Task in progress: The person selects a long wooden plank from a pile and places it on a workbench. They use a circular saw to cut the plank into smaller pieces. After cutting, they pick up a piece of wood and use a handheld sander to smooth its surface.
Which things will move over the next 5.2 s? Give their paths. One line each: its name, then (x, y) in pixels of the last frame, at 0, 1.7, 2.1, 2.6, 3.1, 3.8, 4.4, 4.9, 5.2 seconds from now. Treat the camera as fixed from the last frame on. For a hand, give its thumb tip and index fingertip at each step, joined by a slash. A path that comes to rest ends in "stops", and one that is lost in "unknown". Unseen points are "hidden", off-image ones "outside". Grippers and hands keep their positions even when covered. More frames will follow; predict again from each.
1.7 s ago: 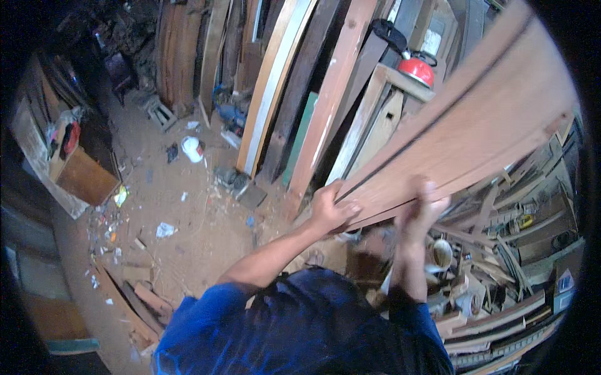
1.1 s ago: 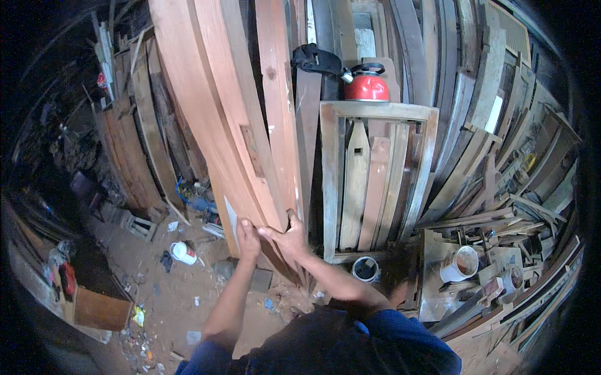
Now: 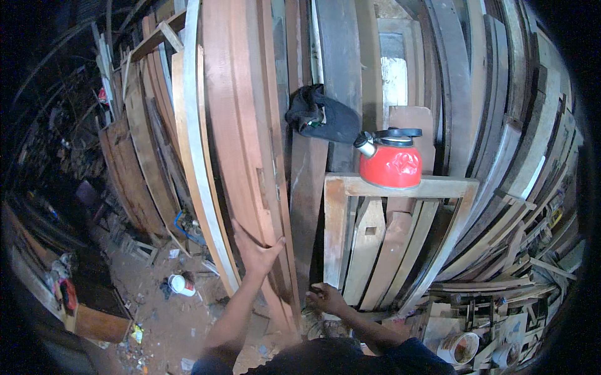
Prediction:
long pinkish wooden plank: (244, 159) (278, 222) (278, 222) (278, 222) (278, 222) hidden hidden hidden hidden
left hand: (283, 240)/(234, 220) (260, 311)/(267, 283) (265, 372)/(265, 366) outside outside outside unknown
right hand: (308, 295)/(314, 286) (177, 351)/(177, 329) outside outside outside unknown

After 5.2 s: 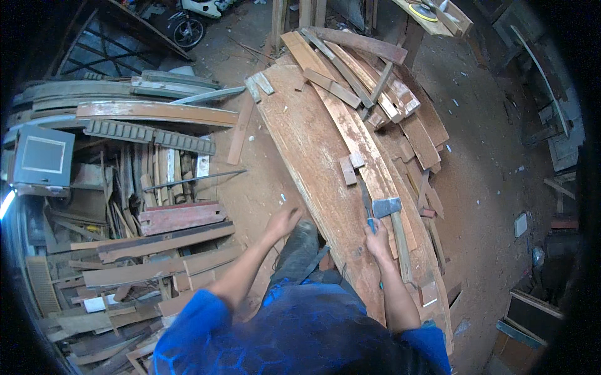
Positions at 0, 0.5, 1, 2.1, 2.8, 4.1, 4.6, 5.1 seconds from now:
blue-handled chisel: (367, 206) (376, 140) (370, 77) (371, 83) stops
wooden stick with metal crossbar: (332, 87) (332, 94) (323, 79) (348, 55) stops
wooden-handled axe: (397, 234) (397, 234) (397, 234) (389, 239) (399, 166) (404, 162) stops
small wooden block: (347, 171) (347, 171) (347, 171) (347, 171) (331, 177) (295, 144) (271, 73) (260, 81)
small square wooden offcut: (357, 160) (357, 160) (357, 160) (357, 160) (344, 182) hidden hidden hidden
metal try square with red label: hidden hidden hidden hidden hidden (412, 137) (402, 122) (402, 122)
long light wooden plank with pencil marks: (349, 127) (349, 127) (349, 127) (349, 127) (349, 127) (349, 127) (341, 111) (341, 120)
left hand: (297, 214)/(294, 209) (332, 93)/(329, 92) (313, 89)/(314, 91) (338, 160)/(341, 152) (328, 186)/(338, 177) (295, 137)/(294, 137) (262, 72)/(278, 71) (256, 64)/(266, 68)
right hand: (364, 225)/(368, 219) (376, 161)/(381, 158) (372, 101)/(378, 103) (390, 251)/(404, 239) (394, 171)/(400, 172) (414, 150)/(421, 153) (400, 191)/(396, 195) (389, 204)/(386, 208)

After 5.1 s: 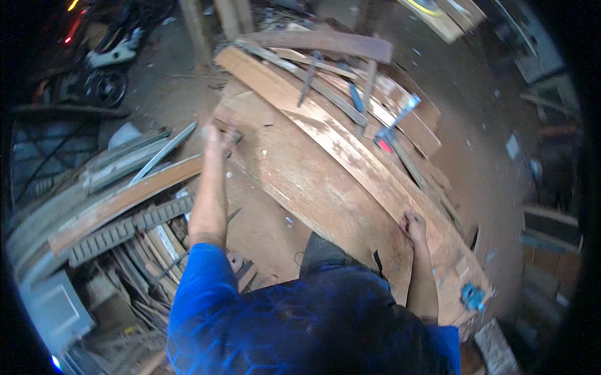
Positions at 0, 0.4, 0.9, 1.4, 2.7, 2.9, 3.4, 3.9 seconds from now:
thin wood chip: (268, 120) (270, 119) (259, 116) (222, 85) hidden hidden hidden hidden
metal try square with red label: (396, 120) (396, 120) (396, 120) (396, 120) (396, 120) (396, 120) (396, 120) (406, 132)
long light wooden plank with pencil marks: (333, 141) (331, 141) (345, 158) (350, 163) (333, 187) (331, 184) (294, 149) (292, 140)
turquoise tape measure: (428, 278) (428, 278) (428, 278) (422, 274) (437, 299) stops
left hand: (212, 112)/(225, 110) (272, 122)/(264, 109) (265, 121)/(256, 115) (225, 96)/(207, 88) (348, 211)/(367, 190) (349, 208)/(364, 190) (266, 142)/(277, 120) (251, 125)/(245, 117)
right hand: (408, 213)/(406, 218) (398, 225)/(409, 218) (406, 248)/(421, 241) (412, 274)/(425, 274) (415, 276)/(431, 252) (414, 275)/(430, 252) (362, 217)/(377, 194) (392, 158)/(399, 158)

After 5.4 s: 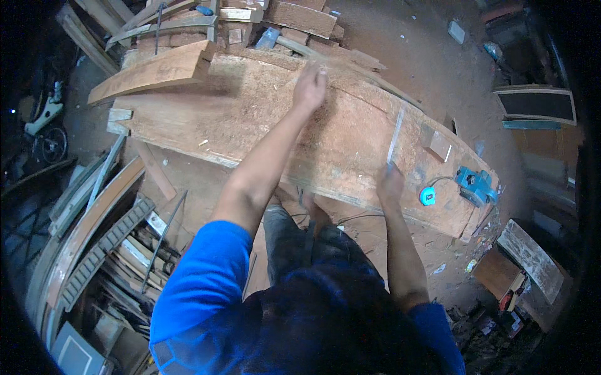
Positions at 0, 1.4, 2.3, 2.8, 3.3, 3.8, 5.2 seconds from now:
metal try square with red label: (394, 142) (305, 152) (207, 119) (160, 115) (149, 108) (160, 159) (162, 74)
left hand: (321, 77)/(315, 67) (246, 250)/(251, 252) (216, 156)/(215, 152) (136, 116)/(128, 120) (143, 119)/(140, 119) (198, 205)/(200, 208) (166, 186)/(173, 187)
right hand: (384, 167)/(385, 166) (320, 157)/(321, 153) (242, 142)/(242, 136) (210, 122)/(207, 114) (195, 113)/(192, 107) (199, 156)/(196, 149) (206, 91)/(209, 96)

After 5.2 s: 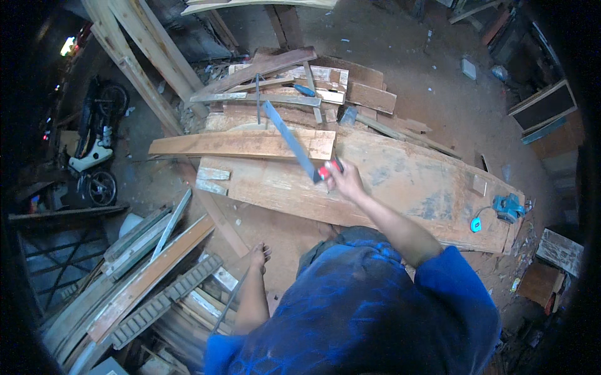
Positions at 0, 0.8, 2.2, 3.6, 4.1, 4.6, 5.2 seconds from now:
metal try square with red label: (296, 148) (284, 76) stops
long light wooden plank with pencil marks: (246, 144) (242, 148) (298, 200) (274, 194) (313, 106) (405, 240) (393, 221)
left hand: (260, 243)/(265, 244) (278, 256)/(283, 260) (260, 181)/(268, 185) (135, 171)/(151, 137) (289, 87)/(279, 46) (353, 208)/(343, 208) (442, 192)/(451, 177)
right hand: (326, 164)/(326, 169) (308, 160)/(313, 154) (439, 239)/(435, 236) (395, 239)/(394, 231) (434, 244)/(428, 223) (450, 260)/(442, 243) (381, 264)/(374, 261)

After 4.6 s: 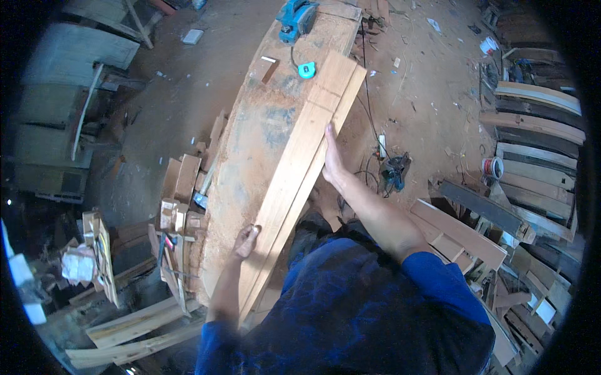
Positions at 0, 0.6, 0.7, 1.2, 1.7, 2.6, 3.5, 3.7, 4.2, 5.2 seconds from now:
long light wooden plank with pencil marks: (293, 183) (290, 177) (290, 177) (292, 177) (297, 172) (251, 166) (213, 162) (208, 168) (196, 170) (262, 190)
rectangular brown wooden block: (266, 68) (266, 68) (264, 69) (309, 130) (362, 137) hidden (283, 134) stops
teal circular saw: (394, 172) (394, 172) (394, 172) (394, 172) (394, 172) (394, 172) (394, 172) (394, 172) (399, 171) (349, 138)
left hand: (257, 228)/(255, 237) (271, 112)/(256, 99) (276, 87)/(256, 73) (320, 147)/(302, 117) (312, 161)/(293, 132) (281, 164)/(258, 140) (255, 155)/(228, 139) (249, 159)/(220, 145) (239, 167)/(211, 152) (274, 148)/(246, 145)
right hand: (328, 125)/(317, 125) (339, 192)/(336, 197) (348, 192)/(346, 197) (331, 137)/(338, 136) (372, 148)/(384, 143) (390, 195)/(389, 200) (392, 184)/(392, 185) (353, 185)/(352, 186) (390, 180)/(395, 178) (374, 150)/(373, 144)

